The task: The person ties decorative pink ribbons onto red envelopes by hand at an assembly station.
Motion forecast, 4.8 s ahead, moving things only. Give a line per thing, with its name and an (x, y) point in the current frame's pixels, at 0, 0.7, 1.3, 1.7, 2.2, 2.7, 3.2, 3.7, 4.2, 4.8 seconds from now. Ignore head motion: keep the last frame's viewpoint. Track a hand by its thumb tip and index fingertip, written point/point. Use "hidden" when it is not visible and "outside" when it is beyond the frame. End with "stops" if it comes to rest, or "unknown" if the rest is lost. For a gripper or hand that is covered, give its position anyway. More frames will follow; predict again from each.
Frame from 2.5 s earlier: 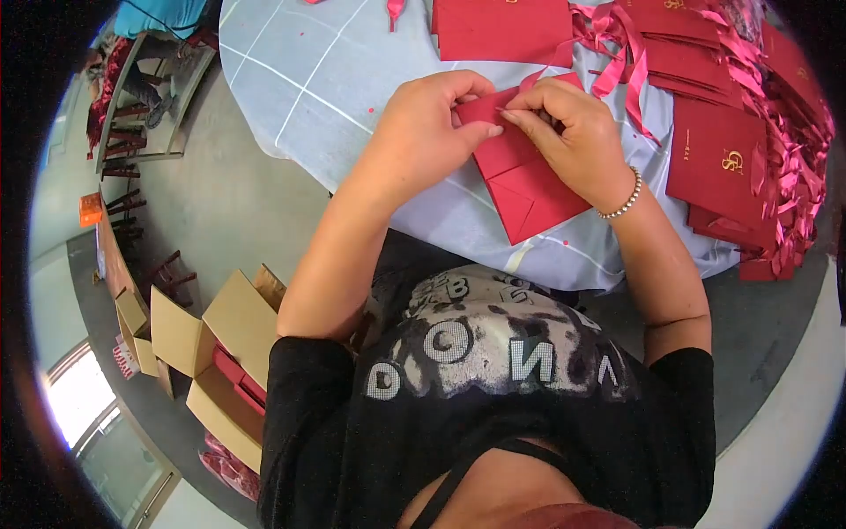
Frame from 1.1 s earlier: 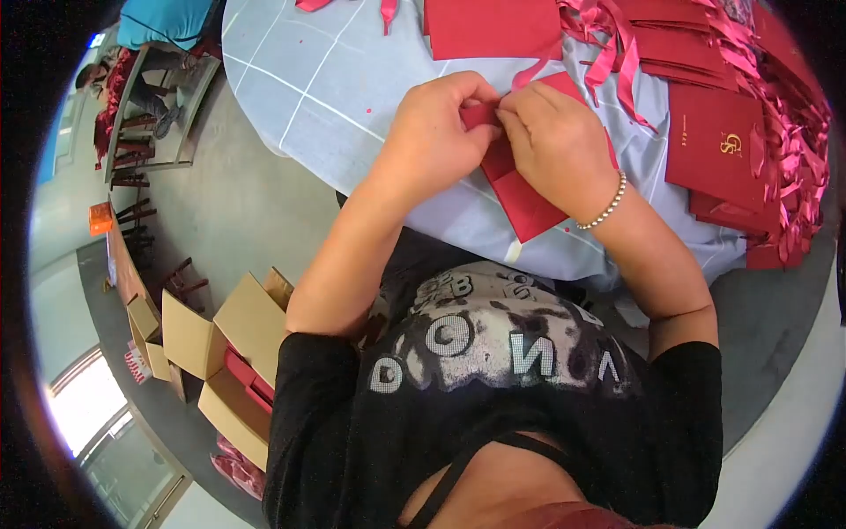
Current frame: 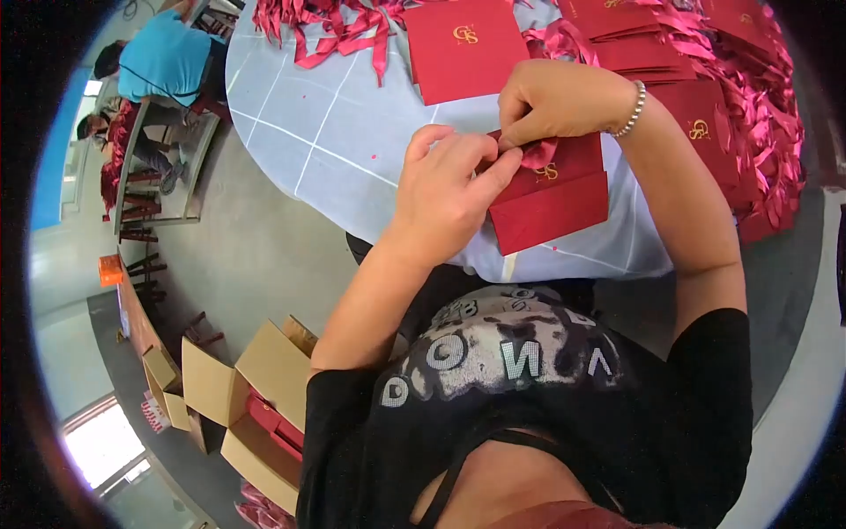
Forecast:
red paper gift bag with gold logo: (546, 189) (509, 208) (522, 208) (527, 209) (529, 211) (528, 205) (525, 212) (513, 206) (518, 210) (520, 217)
pink satin ribbon: (535, 156) (477, 164) (498, 198) (535, 196) (513, 191) (507, 198) (522, 208) (521, 183) (537, 167) (518, 199)
left hand: (489, 176)/(511, 158) (450, 172)/(455, 144) (479, 178)/(467, 156) (478, 178)/(476, 153) (482, 181)/(476, 157) (484, 154)/(486, 136) (529, 159)/(523, 145) (509, 149)/(504, 146) (505, 165)/(507, 152) (517, 168)/(518, 157)
right hand: (505, 145)/(523, 147) (506, 178)/(503, 151) (519, 262)/(525, 248) (610, 203)/(613, 183) (447, 113)/(456, 100) (562, 225)/(562, 185) (594, 214)/(598, 200) (619, 199)/(609, 187) (619, 147)/(632, 125) (556, 186)/(546, 179)

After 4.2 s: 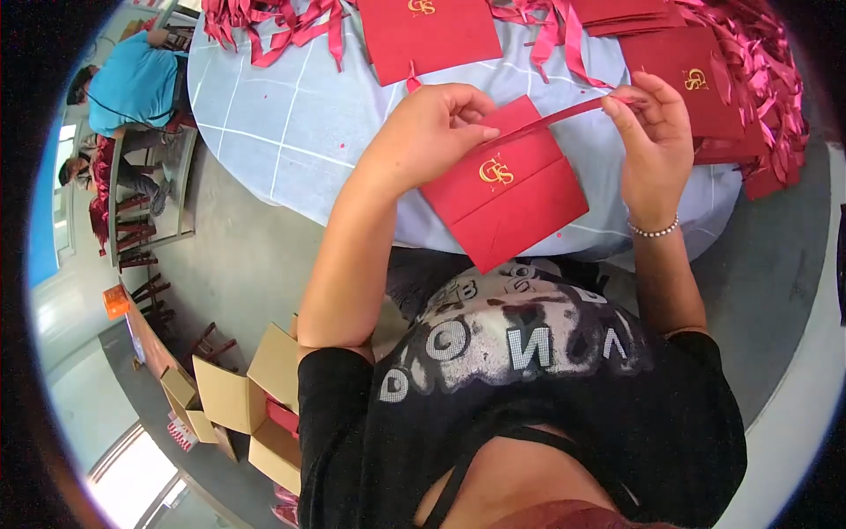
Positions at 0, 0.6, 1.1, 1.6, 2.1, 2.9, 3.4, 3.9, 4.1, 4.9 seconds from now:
red paper gift bag with gold logo: (504, 183) (506, 190) (512, 188) (513, 193) (514, 200) (508, 224) (504, 229) (510, 221) (505, 197) (534, 210)
pink satin ribbon: (520, 132) (502, 171) (503, 169) (504, 144) (518, 124) (549, 181) (540, 186) (508, 99) (494, 98) (517, 147)
left hand: (484, 134)/(484, 120) (497, 136)/(497, 124) (499, 137)/(497, 120) (497, 137)/(502, 120) (506, 139)/(500, 116) (502, 201)/(495, 181) (488, 215)/(480, 196) (494, 212)/(483, 200) (458, 187)/(454, 180) (514, 199)/(502, 169)
right hand: (610, 102)/(622, 77) (542, 152)/(530, 145) (528, 135)/(535, 130) (526, 136)/(534, 136) (526, 138)/(537, 135) (535, 151)/(539, 148) (513, 158)/(514, 158) (488, 48)/(477, 50) (479, 24)/(462, 23) (488, 43)/(473, 60)

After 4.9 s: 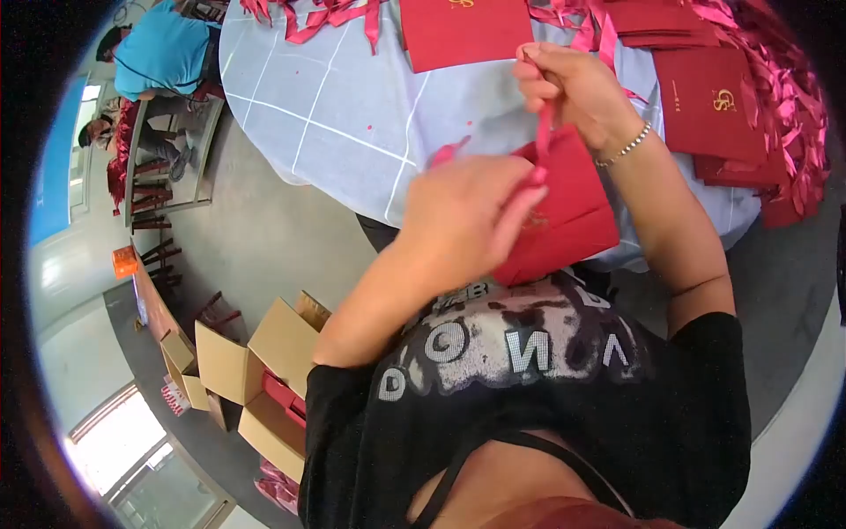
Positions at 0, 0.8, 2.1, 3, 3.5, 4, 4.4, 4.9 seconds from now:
red paper gift bag with gold logo: (553, 212) (581, 243) (438, 128) (440, 138) (490, 162) (500, 181) (490, 177) (493, 179)
pink satin ribbon: (542, 148) (576, 209) (435, 82) (435, 82) (435, 82) (475, 90) (460, 88) (454, 92)
pink satin ribbon: (607, 46) (607, 46) (607, 46) (606, 40) (587, 45) (592, 42) (584, 38) (578, 61)
left hand: (534, 197)/(526, 167) (555, 262)/(562, 251) (366, 86)/(367, 72) (413, 117)/(395, 77) (467, 144)/(462, 87) (469, 151)/(456, 117) (457, 144)/(447, 117) (442, 149)/(436, 119)
right hand: (523, 43)/(507, 57) (455, 160)/(470, 182) (640, 101)/(645, 98) (616, 97)/(627, 92) (498, 109)/(500, 90) (514, 126)/(513, 107) (515, 119)/(510, 109) (481, 125)/(483, 117)

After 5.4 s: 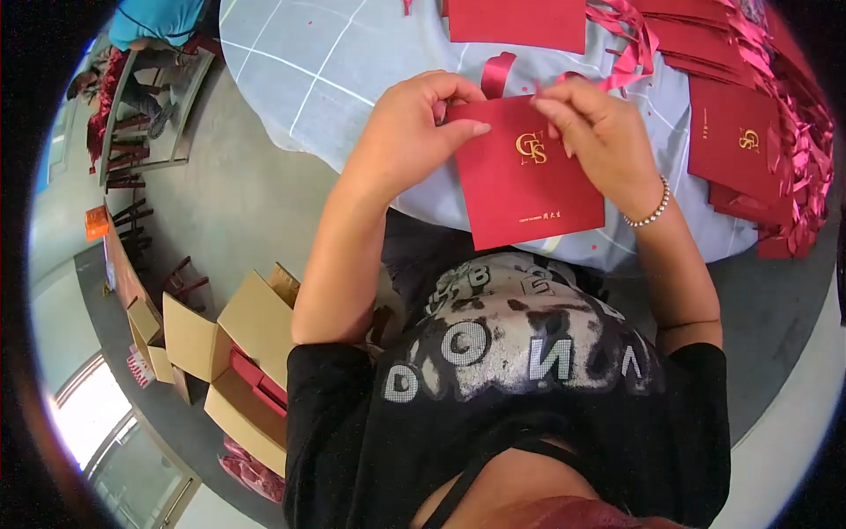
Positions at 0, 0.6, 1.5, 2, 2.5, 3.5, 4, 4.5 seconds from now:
red paper gift bag with gold logo: (526, 169) (526, 177) (552, 182) (560, 198) (529, 166) (534, 173) (535, 178) (532, 183)
pink satin ribbon: (497, 74) (501, 77) (528, 100) (545, 115) (499, 66) (564, 73) stops
pink satin ribbon: (619, 79) (590, 79) (545, 150) (551, 148) (538, 129) (612, 149) (574, 173) (562, 159)
left hand: (479, 133)/(476, 107) (474, 135)/(477, 111) (496, 144)/(513, 129) (496, 158)/(507, 135) (467, 94)/(464, 77) (544, 110)/(535, 101) (540, 143)/(547, 109) (540, 142)/(546, 111)
right hand: (540, 107)/(535, 107) (510, 134)/(512, 132) (530, 123)/(536, 118) (501, 65)/(503, 69) (573, 155)/(579, 114) (721, 186)/(727, 166) (676, 146)/(655, 123) (570, 140)/(573, 126)

